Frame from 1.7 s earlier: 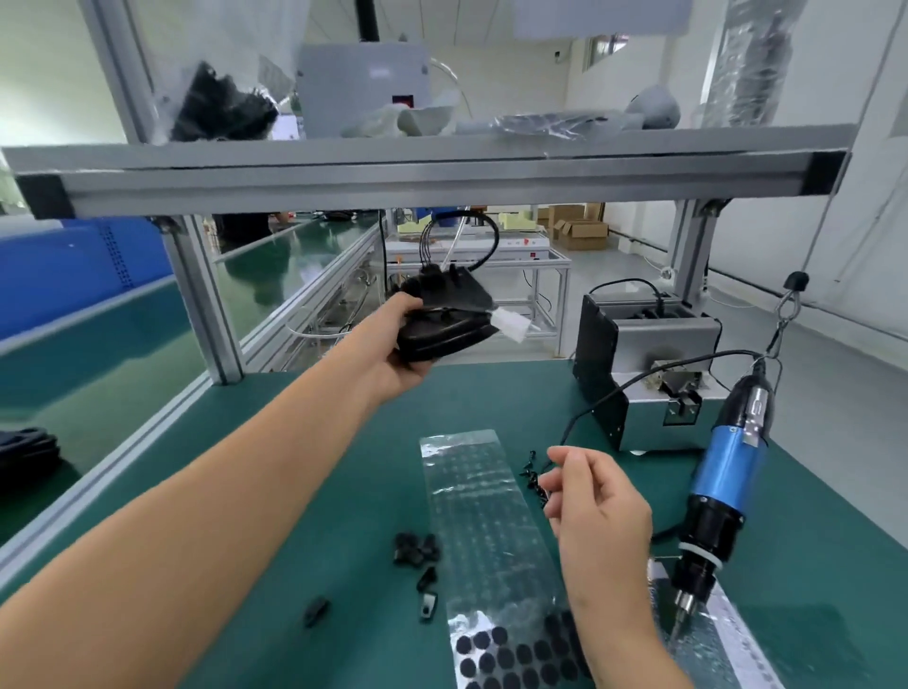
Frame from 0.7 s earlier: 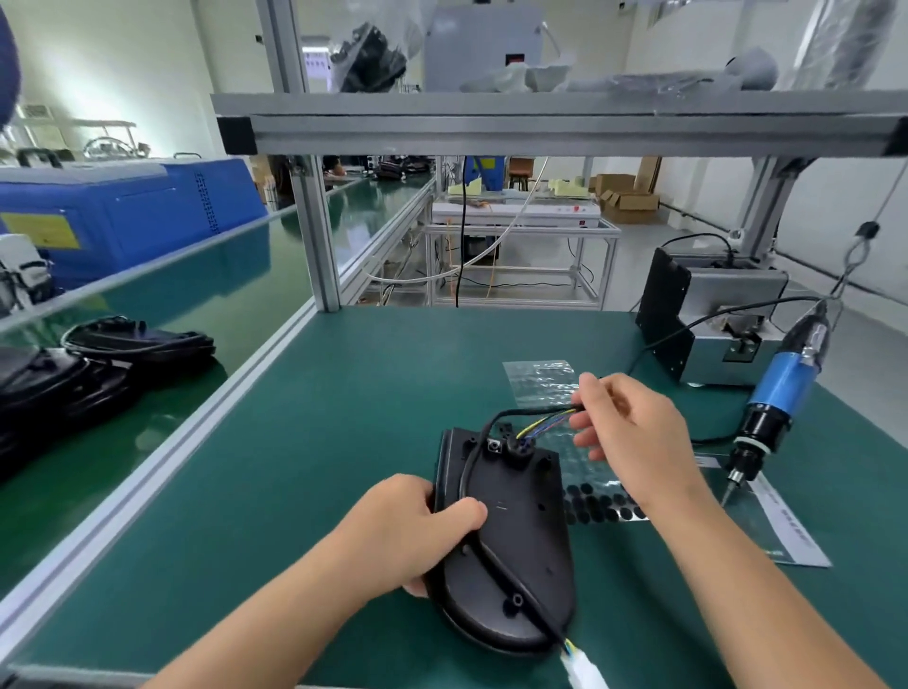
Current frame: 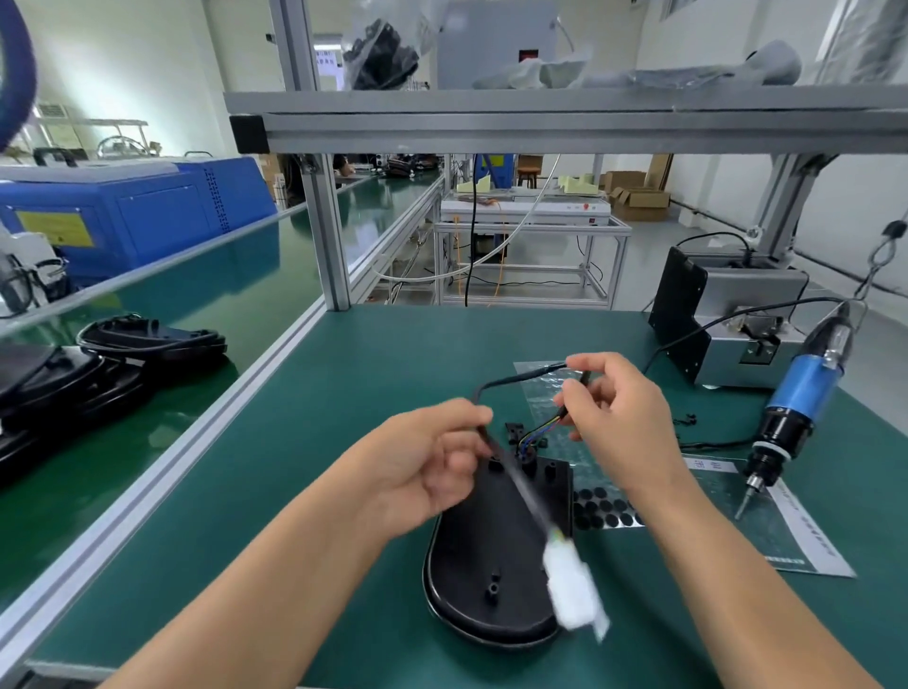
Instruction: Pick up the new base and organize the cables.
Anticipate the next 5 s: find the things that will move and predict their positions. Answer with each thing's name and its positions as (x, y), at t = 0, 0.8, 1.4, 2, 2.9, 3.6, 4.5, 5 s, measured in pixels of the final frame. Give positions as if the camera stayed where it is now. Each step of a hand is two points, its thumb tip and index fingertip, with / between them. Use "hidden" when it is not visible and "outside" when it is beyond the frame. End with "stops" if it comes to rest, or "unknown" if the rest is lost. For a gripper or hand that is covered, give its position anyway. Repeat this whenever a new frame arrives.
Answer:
black oval plastic base: (499, 551) (499, 551) (499, 551) (499, 551) (499, 551) (499, 551) (534, 547) (536, 557)
black cable with white connector: (490, 386) (452, 333) (437, 293) (359, 373) (344, 477) (315, 530) (359, 597) (320, 548)
small black cable clip: hidden hidden hidden hidden hidden hidden (462, 426) (487, 432)
left hand: (492, 424)/(479, 432) (414, 318)/(432, 311) (349, 273)/(343, 260) (336, 242)/(343, 246) (277, 346)/(283, 339) (340, 370)/(305, 379) (467, 444)/(461, 429) (483, 436)/(490, 421)
right hand: (567, 384)/(561, 363) (472, 313)/(475, 295) (454, 288)/(456, 304) (347, 339)/(345, 387) (355, 486)/(387, 483) (445, 541)/(451, 484) (532, 465)/(503, 456) (512, 459)/(515, 461)

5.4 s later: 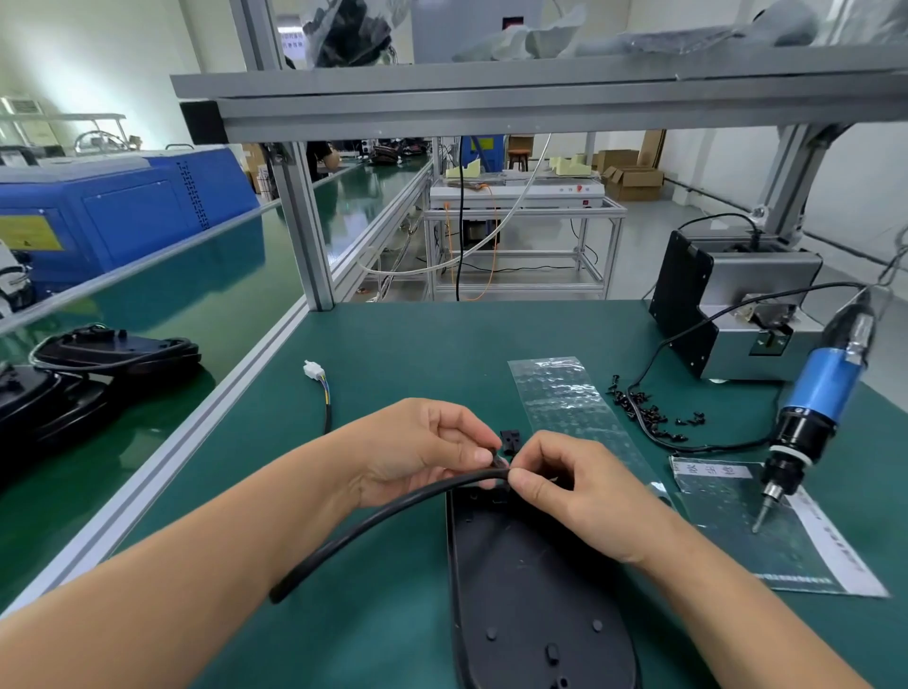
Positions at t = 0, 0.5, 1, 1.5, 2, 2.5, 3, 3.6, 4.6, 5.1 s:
black cable with white connector: (298, 575) (294, 579) (291, 576) (305, 532) (277, 492) (280, 487) (285, 481) stops
blue and black electric screwdriver: (823, 382) (823, 382) (823, 382) (823, 382) (823, 382) (823, 382) (823, 382) (830, 382) (801, 217) (762, 226)
small black cable clip: (498, 460) (501, 462) (496, 465) (485, 487) (499, 493) (505, 488) hidden hidden hidden hidden
small black screw: hidden hidden hidden hidden hidden hidden hidden hidden (561, 413) (544, 427)
left hand: (487, 465)/(494, 449) (490, 466)/(499, 450) (485, 468)/(499, 455) (475, 480)/(483, 476) (495, 479)/(493, 481) (515, 467)/(512, 463) (678, 418)/(690, 417) (663, 418)/(669, 425) (555, 420)/(570, 413) (545, 444)/(556, 436)
right hand: (505, 474)/(511, 482) (503, 472)/(512, 480) (504, 471)/(510, 481) (495, 473)/(510, 482) (511, 472)/(514, 479) (530, 442)/(533, 451) (887, 387)/(893, 390) (777, 388)/(774, 407) (846, 233)/(703, 227) (834, 246)/(667, 230)

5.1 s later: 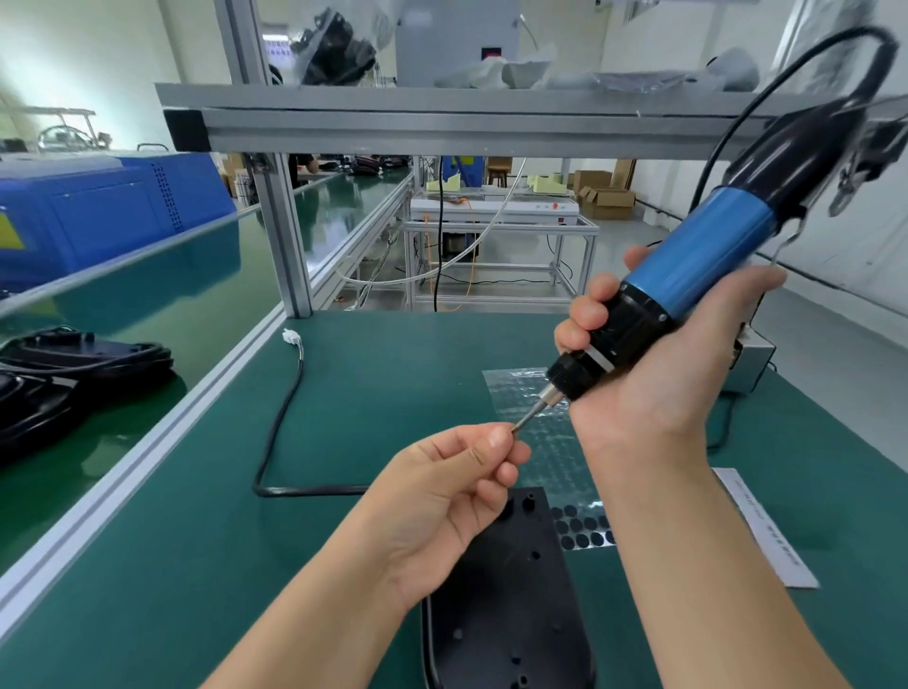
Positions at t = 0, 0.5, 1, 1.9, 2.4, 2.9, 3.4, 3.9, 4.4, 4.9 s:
black oval plastic base: (505, 597) (505, 597) (507, 595) (509, 594) (504, 592) (471, 597) (501, 587) (526, 605) stops
black cable with white connector: (260, 489) (260, 489) (254, 503) (255, 505) (261, 516) (253, 507) (257, 518) stops
blue and black electric screwdriver: (699, 253) (646, 277) (571, 321) (514, 354) (501, 352) (508, 353) (700, 325) (730, 377) (742, 382) (742, 382)
clear sheet of black round pads: (553, 455) (553, 455) (553, 455) (553, 455) (553, 455) (553, 455) (553, 455) (551, 432) (556, 430) (558, 428)
small black screw: (512, 430) (510, 470) (471, 485) (455, 486) (453, 483) hidden hidden hidden hidden hidden
left hand: (513, 446)/(523, 439) (464, 425)/(461, 444) (477, 480)/(474, 486) (474, 476)/(455, 493) (466, 476)/(458, 503) (466, 480)/(458, 505) (463, 471)/(465, 486) (619, 543)/(562, 488) (620, 539)/(584, 490) (618, 536)/(582, 491)
right hand: (760, 273)/(622, 253) (723, 287)/(577, 288) (636, 324)/(510, 331) (550, 326)/(461, 370) (533, 313)/(443, 379) (568, 308)/(455, 384) (755, 289)/(669, 336) (727, 395)/(752, 400) (605, 512)/(589, 477) (596, 491)/(593, 479)

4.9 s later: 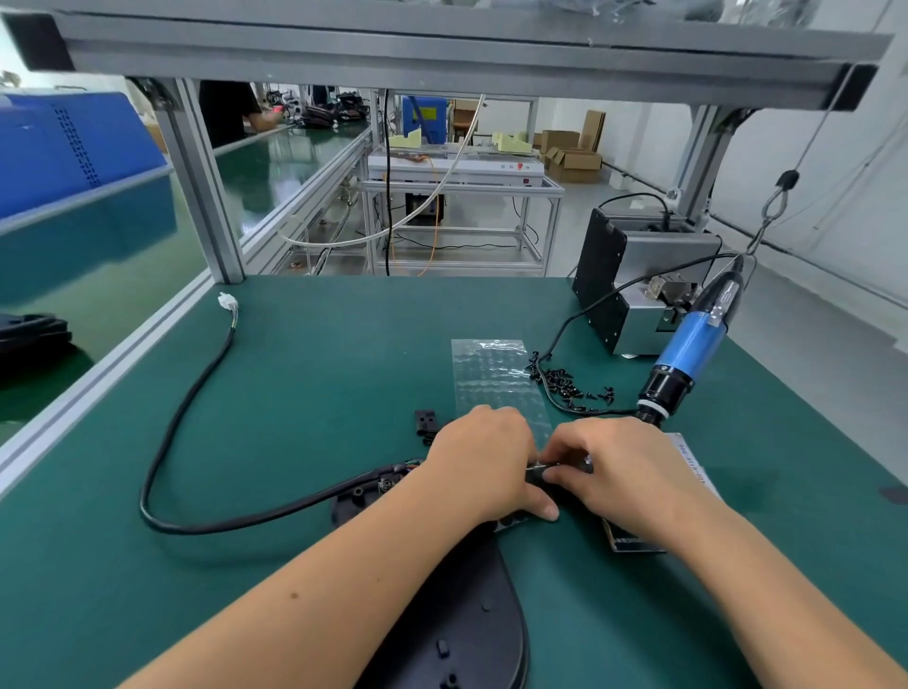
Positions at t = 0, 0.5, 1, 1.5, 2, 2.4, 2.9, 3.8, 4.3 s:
black oval plastic base: (457, 594) (457, 594) (457, 594) (457, 594) (427, 591) (431, 590) (432, 590) (428, 583) outside
black cable with white connector: (150, 521) (150, 521) (150, 521) (150, 521) (150, 521) (150, 521) (150, 521) (126, 530) (82, 460)
clear sheet of black round pads: (504, 398) (500, 397) (501, 398) (502, 399) (510, 429) stops
small black round pad: hidden hidden hidden (557, 460) (460, 529) (459, 529) (456, 533) hidden hidden
left hand: (559, 508)/(526, 463) (557, 507)/(524, 455) (560, 505)/(528, 450) (564, 511)/(527, 460) (402, 416)/(410, 434) (396, 425)/(390, 449) (394, 425)/(393, 445) (167, 424)/(156, 432) (281, 278)/(300, 296)
right hand: (539, 463)/(537, 450) (542, 463)/(550, 454) (545, 465)/(548, 453) (557, 454)/(559, 463) (454, 523)/(456, 534) (452, 522)/(454, 533) (452, 531)/(456, 523) (456, 511)/(470, 500) (152, 454)/(160, 479)

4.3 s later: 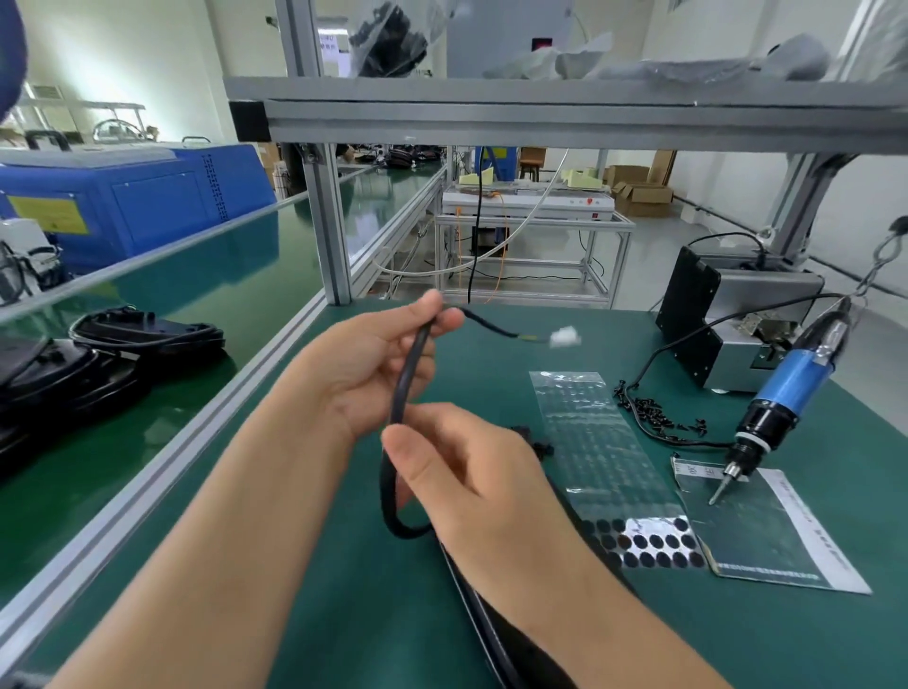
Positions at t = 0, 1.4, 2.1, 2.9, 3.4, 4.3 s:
black oval plastic base: (514, 639) (535, 598) (373, 489) outside outside outside
black cable with white connector: (397, 412) outside (337, 409) outside outside outside
left hand: (447, 302)/(454, 317) (460, 467)/(407, 488) (374, 491)/(353, 453) outside outside outside
right hand: (385, 424)/(372, 446) (575, 545)/(565, 505) (444, 449)/(437, 412) (359, 448)/(338, 453) (358, 454)/(334, 461) (363, 452)/(339, 461)

